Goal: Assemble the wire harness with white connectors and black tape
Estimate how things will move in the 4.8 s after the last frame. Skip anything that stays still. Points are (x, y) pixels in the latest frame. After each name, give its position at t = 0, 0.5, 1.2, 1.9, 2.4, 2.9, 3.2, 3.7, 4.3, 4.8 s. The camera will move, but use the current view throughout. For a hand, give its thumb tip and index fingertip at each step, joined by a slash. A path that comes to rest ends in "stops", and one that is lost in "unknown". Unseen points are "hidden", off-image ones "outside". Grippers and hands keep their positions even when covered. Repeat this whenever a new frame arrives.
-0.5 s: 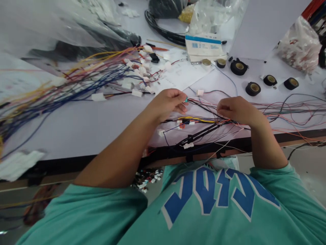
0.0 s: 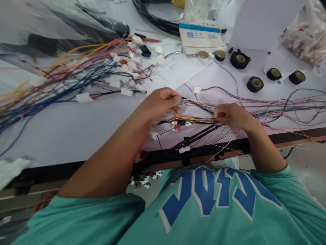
wire harness with teal and white connector: (180, 100) (180, 94) (182, 94) (184, 98) (185, 100) (187, 101) (190, 103) (206, 96) (197, 118) (196, 118)
left hand: (183, 100)/(180, 100) (180, 90)/(181, 92) (182, 90)/(181, 92) (184, 93)/(185, 94) (186, 95)/(185, 96) (189, 95)/(196, 104) (191, 96)/(200, 106) (199, 126)/(201, 129) (201, 132)/(204, 139) (199, 130)/(202, 136)
right hand: (219, 119)/(216, 122) (216, 121)/(212, 126) (219, 123)/(212, 124) (221, 123)/(216, 124) (221, 123)/(216, 122) (221, 121)/(218, 123) (204, 120)/(200, 102) (217, 117)/(219, 118) (215, 129)/(220, 130) (215, 132)/(218, 134)

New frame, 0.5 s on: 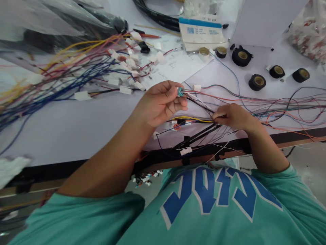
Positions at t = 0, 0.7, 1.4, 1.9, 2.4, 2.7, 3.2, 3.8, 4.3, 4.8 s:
wire harness with teal and white connector: (180, 92) (182, 92) (184, 96) (185, 98) (187, 100) (190, 102) (206, 95) (197, 117) (196, 117) (194, 119)
left hand: (180, 88)/(180, 90) (182, 88)/(181, 90) (184, 91)/(184, 93) (186, 93)/(185, 94) (188, 93)/(196, 102) (191, 94)/(200, 105) (200, 126)/(201, 128) (201, 131)/(204, 139) (199, 129)/(202, 136) unknown
right hand: (217, 120)/(213, 125) (219, 122)/(212, 124) (222, 122)/(216, 123) (221, 122)/(216, 121) (221, 120)/(219, 122) (204, 119)/(200, 101) (217, 116)/(220, 117) (215, 128)/(220, 130) (215, 132)/(218, 133) (220, 129)/(222, 131)

